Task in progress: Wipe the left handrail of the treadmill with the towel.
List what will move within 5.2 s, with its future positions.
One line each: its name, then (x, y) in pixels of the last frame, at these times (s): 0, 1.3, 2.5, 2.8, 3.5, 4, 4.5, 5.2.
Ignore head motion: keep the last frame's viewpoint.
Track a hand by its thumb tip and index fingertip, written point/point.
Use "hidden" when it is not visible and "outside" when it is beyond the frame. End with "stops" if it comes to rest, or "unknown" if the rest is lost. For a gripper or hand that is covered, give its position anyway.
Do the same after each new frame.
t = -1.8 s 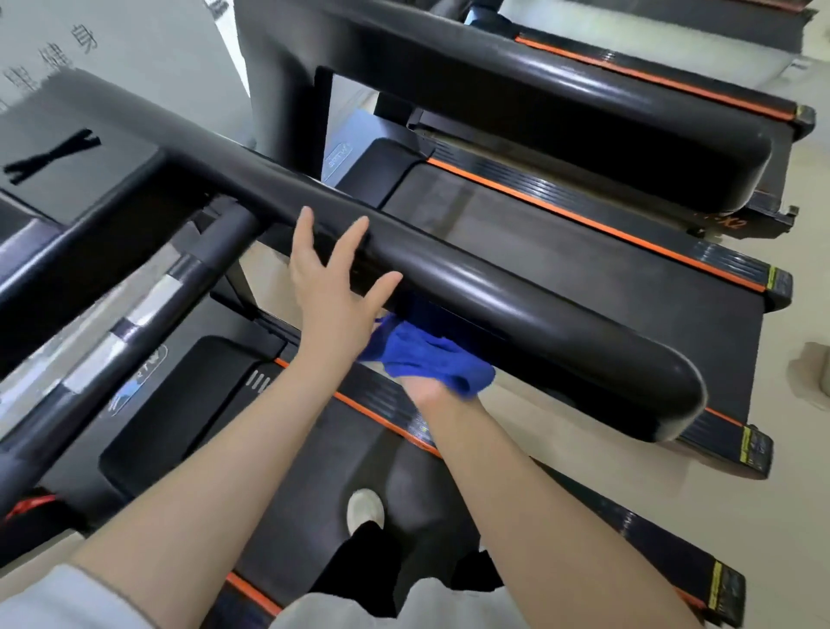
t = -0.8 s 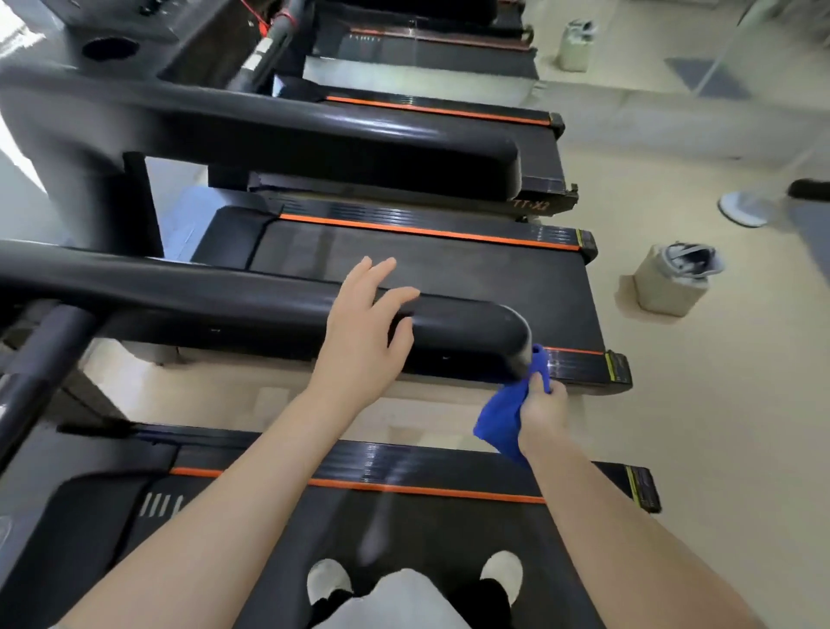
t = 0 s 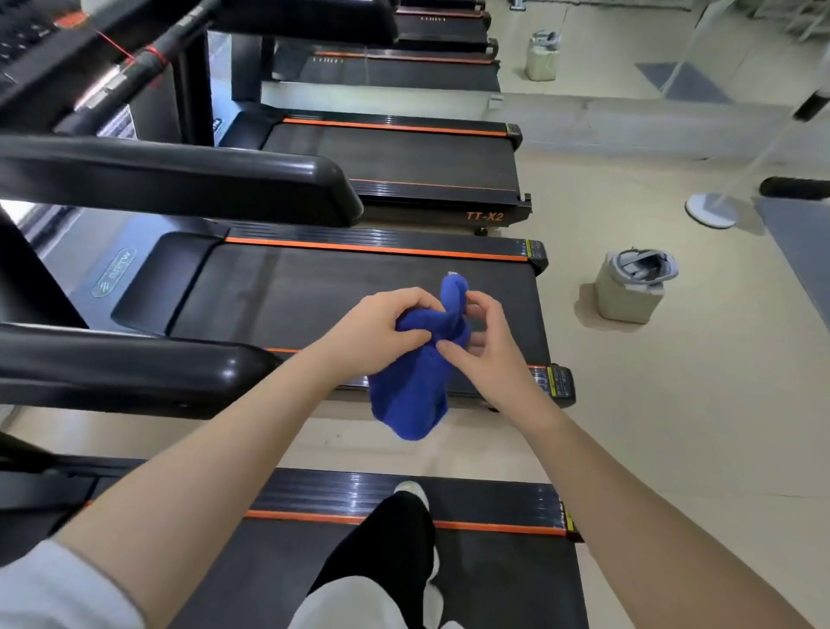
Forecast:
blue towel: (418, 361) (342, 128) (270, 149) (225, 151) (219, 154) (155, 134) (212, 151) (87, 139)
left hand: (425, 330)/(446, 318) (286, 139)/(241, 165) (317, 174)/(289, 184) (310, 160)/(247, 176) (286, 164)/(242, 165) (287, 166)/(232, 206) (283, 170)/(257, 167) (256, 143)/(207, 186)
right hand: (437, 343)/(456, 293) (328, 108)/(327, 113) (308, 154)/(274, 167) (256, 157)/(233, 173) (260, 162)/(239, 177) (188, 152)/(169, 182) (238, 165)/(237, 191) (79, 154)/(103, 171)

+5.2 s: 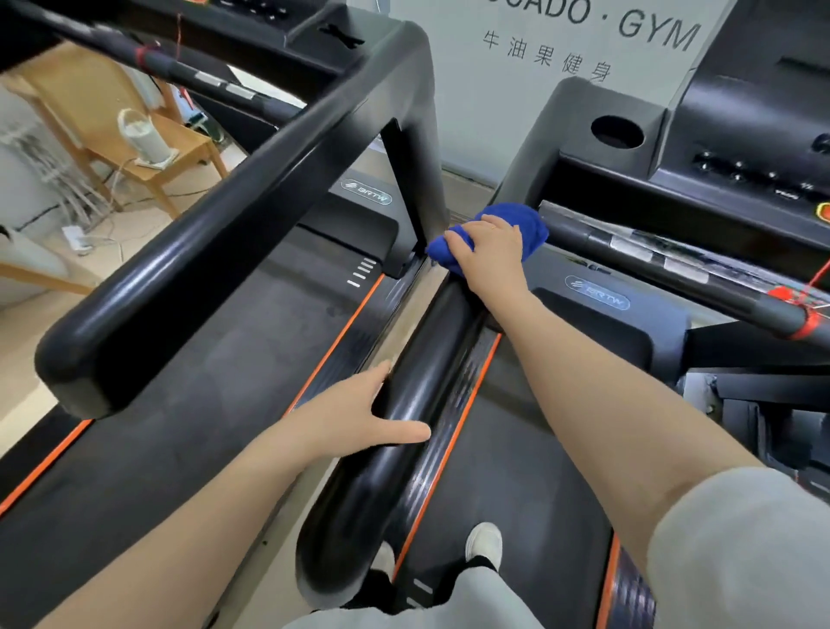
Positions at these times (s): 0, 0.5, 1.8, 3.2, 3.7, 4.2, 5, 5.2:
blue towel: (493, 233) (490, 252) (507, 197) (555, 125) (576, 97) (575, 123) (603, 119) (600, 117)
left hand: (431, 428)/(398, 349) (487, 328)/(460, 309) (485, 330)/(445, 264) (556, 172)/(518, 168) (551, 176)/(502, 164) stops
right hand: (450, 226)/(459, 250) (454, 274)/(448, 273) (460, 213)/(490, 228) (519, 126)/(529, 136) (551, 78)/(554, 94) (549, 124)/(536, 110) (599, 88)/(608, 95) (579, 121)/(582, 123)

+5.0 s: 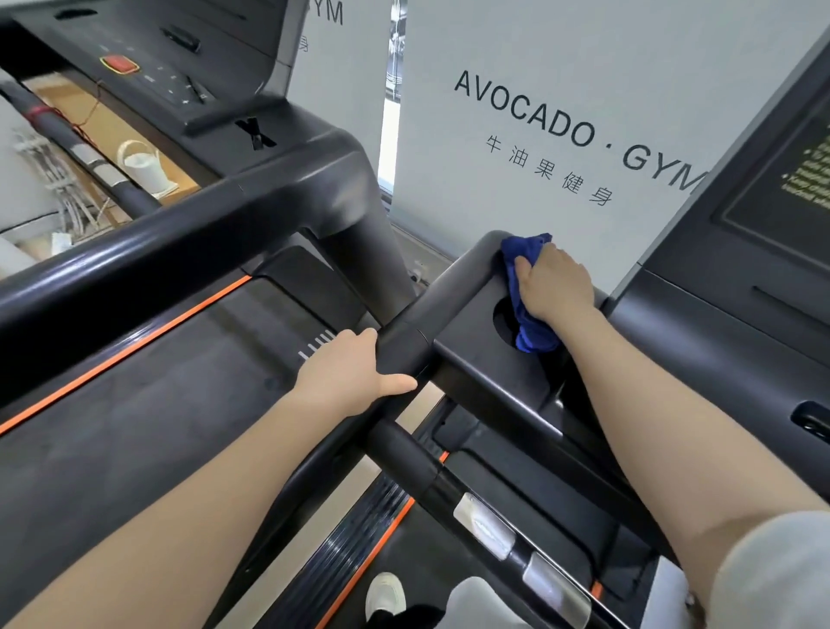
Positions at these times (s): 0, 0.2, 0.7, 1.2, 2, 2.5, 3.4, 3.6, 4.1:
blue towel: (529, 291) (505, 302) (532, 339) (308, 401) (285, 434) (156, 549) outside outside outside
left hand: (416, 373)/(374, 333) (417, 375)/(371, 335) (413, 379)/(372, 350) (230, 538)/(198, 471) outside/(160, 532) outside outside outside outside
right hand: (524, 257)/(541, 262) (473, 303)/(486, 300) (499, 317)/(521, 328) (221, 472)/(264, 454) (187, 491)/(243, 464) (50, 621)/(127, 574) outside outside outside

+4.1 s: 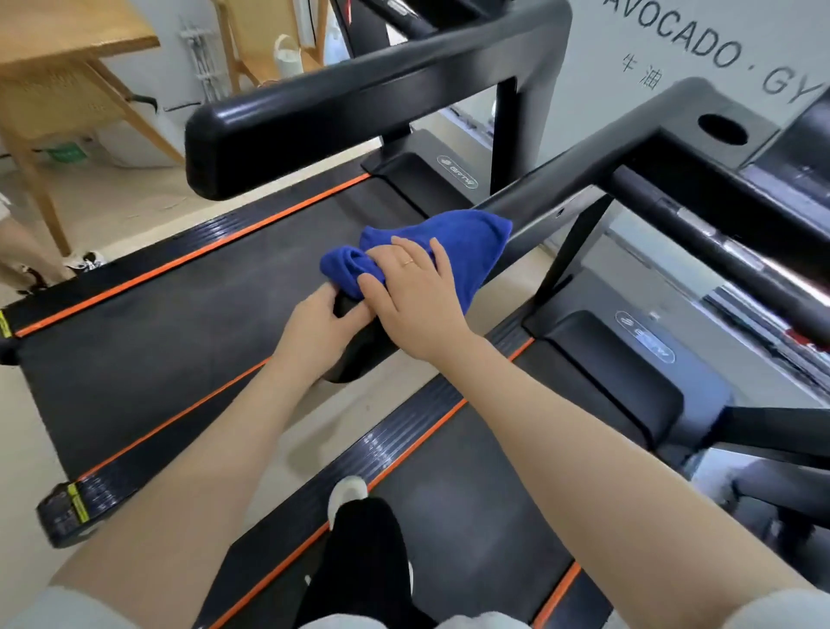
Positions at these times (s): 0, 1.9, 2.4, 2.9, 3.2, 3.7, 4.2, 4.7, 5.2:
blue towel: (428, 257) (435, 268) (574, 184) (545, 202) (581, 195) (567, 186) (525, 239) (441, 265) (417, 276)
left hand: (375, 293)/(363, 288) (393, 284)/(409, 241) (493, 229)/(500, 183) (501, 221)/(505, 180) (509, 213)/(519, 175) (511, 211)/(520, 174) (473, 205)/(475, 186) (367, 265)/(394, 260) (365, 266)/(387, 246)
right hand: (365, 269)/(367, 257) (424, 245)/(449, 248) (569, 176)/(597, 165) (526, 204)/(562, 193) (570, 183)/(584, 194) (551, 174)/(590, 172) (518, 202)/(519, 236) (410, 259)/(467, 249) (386, 273)/(444, 251)

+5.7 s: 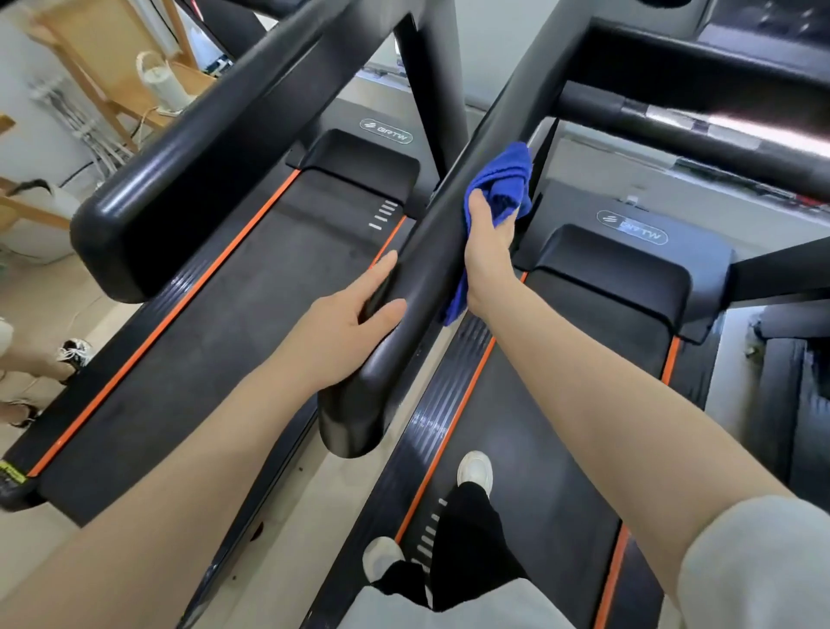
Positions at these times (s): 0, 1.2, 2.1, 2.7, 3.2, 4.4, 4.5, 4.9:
blue towel: (493, 208) (394, 354) (521, 103) (615, 120) (609, 124) (615, 132) (618, 130) (723, 156)
left hand: (404, 297)/(396, 241) (377, 320)/(400, 306) (488, 142)/(483, 125) (535, 114)/(502, 83) (553, 121)/(552, 51) (551, 118)/(557, 50) stops
right hand: (461, 187)/(501, 195) (360, 358)/(416, 313) (535, 72)/(515, 78) (569, 140)/(590, 88) (583, 72)/(592, 93) (593, 65)/(590, 103) (593, 64)/(592, 102) (709, 104)/(717, 132)

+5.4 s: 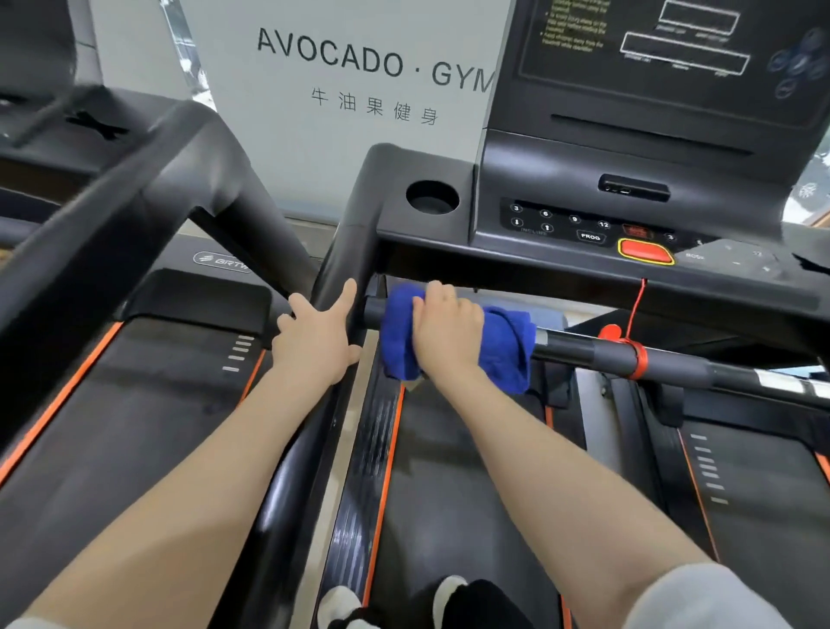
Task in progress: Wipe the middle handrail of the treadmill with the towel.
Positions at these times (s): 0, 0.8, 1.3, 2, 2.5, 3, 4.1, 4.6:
blue towel: (454, 337) (563, 355) (531, 351) (590, 340) (499, 368) (405, 370) (738, 336) (654, 356)
left hand: (357, 342)/(347, 274) (470, 347)/(472, 295) (458, 329)/(461, 295) (478, 342)/(464, 312) (433, 325)/(429, 294) (436, 324)/(427, 302) (610, 366)/(606, 337) (610, 364)/(610, 329)
right hand: (421, 297)/(435, 300) (554, 317)/(562, 297) (484, 327)/(507, 318) (569, 320)/(568, 324) (504, 354)/(491, 363) (425, 357)/(403, 341) (760, 322)/(736, 316) (674, 354)/(680, 360)

